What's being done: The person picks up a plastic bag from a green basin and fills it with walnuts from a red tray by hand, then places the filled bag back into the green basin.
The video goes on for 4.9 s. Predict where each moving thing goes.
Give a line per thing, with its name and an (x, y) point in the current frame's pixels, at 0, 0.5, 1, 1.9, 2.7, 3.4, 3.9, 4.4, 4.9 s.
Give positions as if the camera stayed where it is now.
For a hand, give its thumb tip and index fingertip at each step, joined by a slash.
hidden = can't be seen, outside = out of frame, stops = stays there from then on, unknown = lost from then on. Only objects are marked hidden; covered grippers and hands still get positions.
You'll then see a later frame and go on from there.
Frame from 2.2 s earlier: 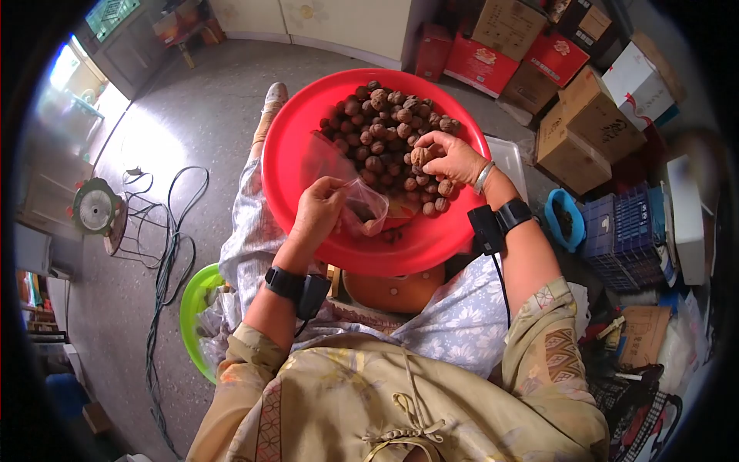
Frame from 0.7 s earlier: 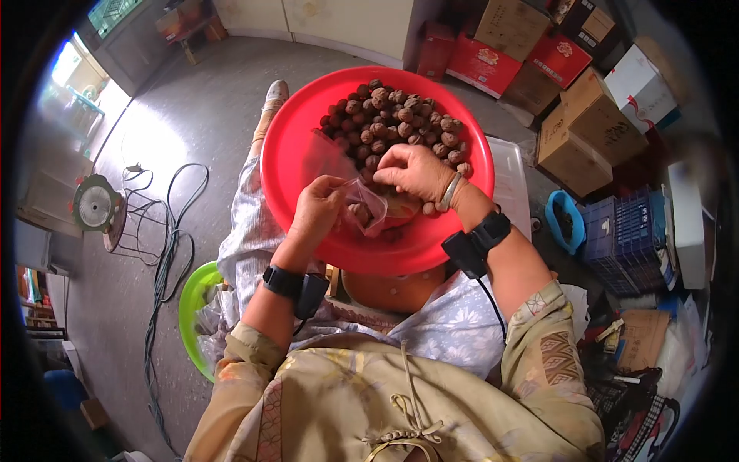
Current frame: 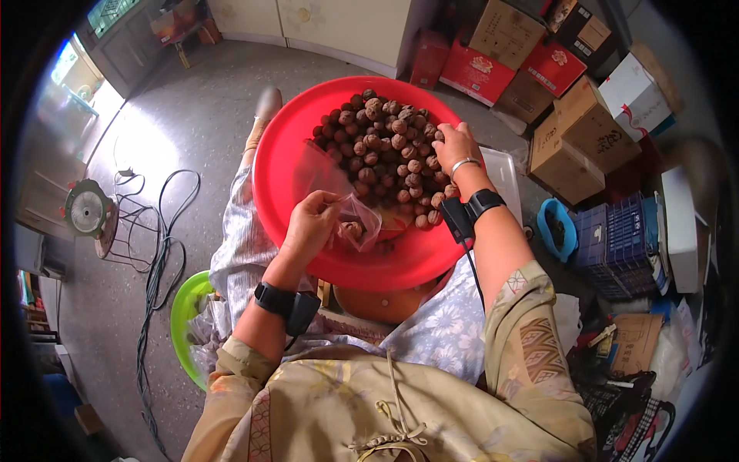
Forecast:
handful of walnuts: hidden hidden (441, 150) (415, 164) (384, 195) hidden hidden hidden hidden
right hand: (437, 143)/(444, 132) (457, 128)/(460, 130) (445, 155)/(444, 142) (415, 160)/(416, 158) (373, 206)/(375, 198) (381, 230)/(372, 229) (381, 224)/(378, 222) (396, 240)/(392, 229) (397, 250)/(395, 237)

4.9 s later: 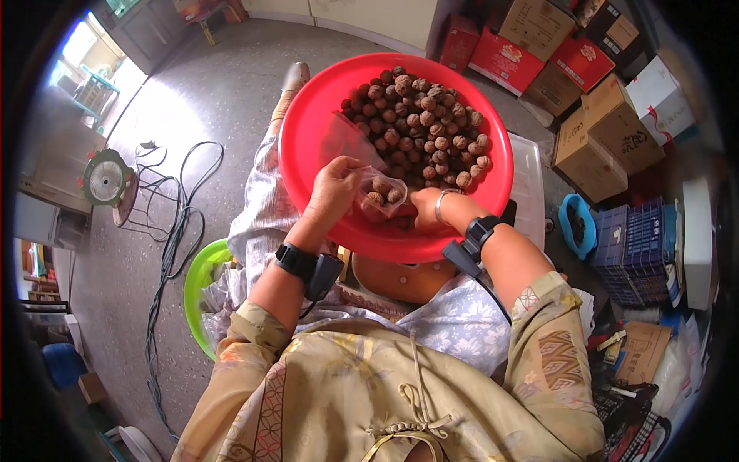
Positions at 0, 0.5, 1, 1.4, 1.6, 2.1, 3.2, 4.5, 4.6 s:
clear plastic bag: (382, 194) (379, 193) (375, 195) (374, 194) (384, 196) (395, 201) (400, 202) (392, 205) (391, 205)
left hand: (360, 169)/(363, 168) (358, 171)/(365, 168) (356, 167)/(361, 167) (354, 168)/(357, 168) (353, 172)/(355, 166) (368, 195)/(371, 179) (375, 188)/(376, 183) (386, 196)/(381, 190) (381, 196)/(378, 192)
right hand: (421, 225)/(419, 213) (393, 178)/(388, 159) (399, 200)/(397, 193) (397, 202)/(393, 198) (408, 191)/(406, 188) (422, 186)/(418, 184) (422, 183)/(421, 182) (404, 188)/(405, 186) (402, 189)/(403, 186)

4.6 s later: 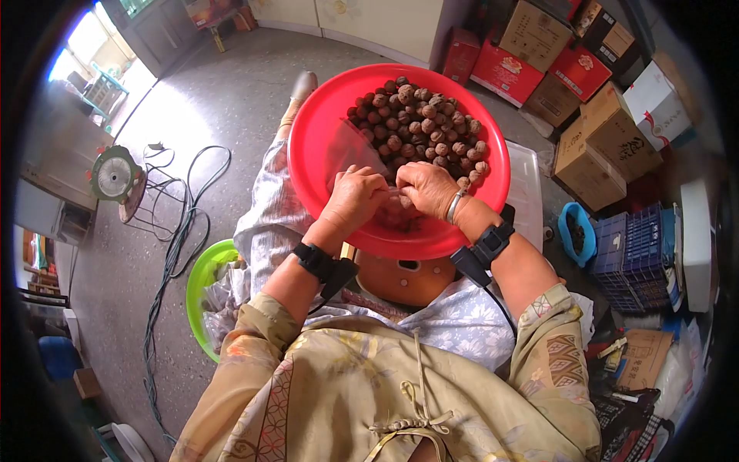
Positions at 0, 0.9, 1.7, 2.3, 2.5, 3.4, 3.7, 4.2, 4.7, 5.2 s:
clear plastic bag: (393, 204) (318, 184) (217, 269) (239, 264) (238, 266) (236, 268) (234, 266) (229, 258) (235, 259) hidden
left hand: (384, 196)/(380, 192) (294, 169)/(290, 167) (196, 271)/(199, 272) (219, 270)/(221, 274) (220, 273)/(221, 278) (220, 283)/(221, 288) (225, 283)/(226, 288) (216, 258)/(205, 254) (242, 264)/(231, 249) (235, 250)/(220, 235)
right hand: (404, 189)/(405, 187) (451, 163)/(450, 156) (499, 176)/(499, 176) (506, 181)/(505, 182) (504, 183)/(504, 184) (503, 185)/(503, 185) (503, 184)/(503, 186) (499, 186)/(499, 187) (497, 184)/(497, 187) (486, 177)/(489, 174)

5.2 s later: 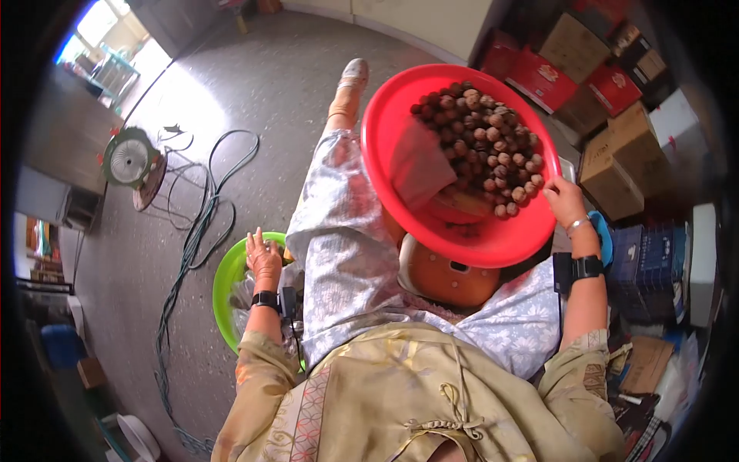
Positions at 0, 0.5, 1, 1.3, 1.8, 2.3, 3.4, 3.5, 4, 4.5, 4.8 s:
clear plastic bag: hidden (449, 171) (440, 160) (426, 156) (480, 167) (493, 192) (476, 196) stops
left hand: (274, 243)/(258, 227) (405, 178)/(408, 164) (437, 201)/(437, 190) (426, 184)/(425, 179) (471, 181)/(464, 182) (467, 169)/(470, 163) (455, 183)/(460, 171) stops
right hand: (547, 191)/(549, 189) (517, 179)/(514, 179) (502, 192)/(504, 189) (505, 191)/(504, 186) (480, 186)/(482, 185) (500, 189)/(504, 200) (515, 159)/(515, 155) (508, 170)/(506, 164) (501, 203)/(501, 198) (489, 229)/(481, 218) (478, 239)/(469, 225)

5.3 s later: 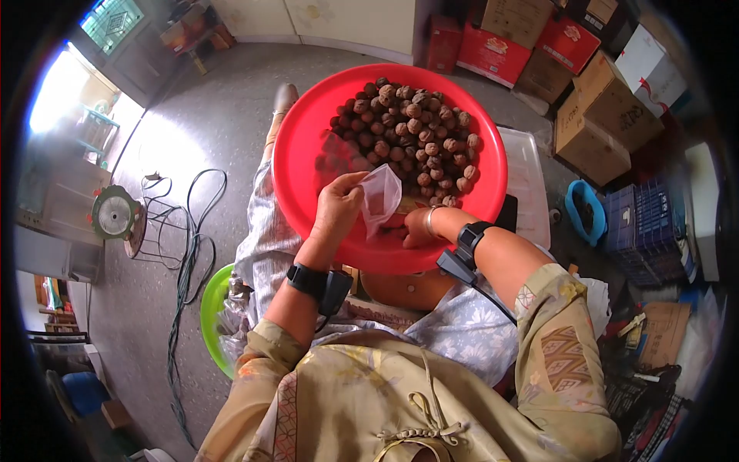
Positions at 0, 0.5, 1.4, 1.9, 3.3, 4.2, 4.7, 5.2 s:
handful of walnuts: hidden hidden hidden hidden (442, 209) (423, 171) (418, 164) (411, 168)
right hand: (408, 246)/(415, 237) (416, 181)/(416, 176) (399, 168)/(402, 164) (396, 167)/(401, 165) (442, 212)/(441, 199) (428, 181)/(421, 163) (405, 180)/(397, 165) (406, 173)/(407, 166)

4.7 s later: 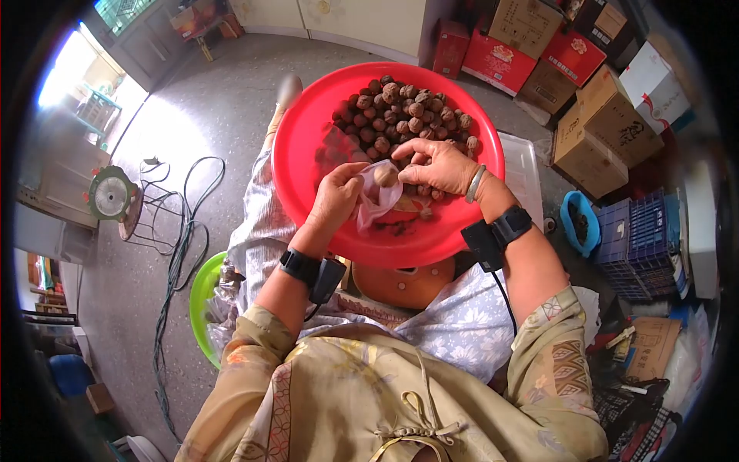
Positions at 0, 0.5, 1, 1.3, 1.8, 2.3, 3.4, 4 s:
right hand: (404, 175)/(396, 160) (405, 168)/(407, 162) (387, 160)/(391, 162) (421, 194)/(423, 189) (435, 225)/(429, 219) (430, 206)/(431, 200) (458, 179)/(456, 178) (448, 185)/(452, 176)

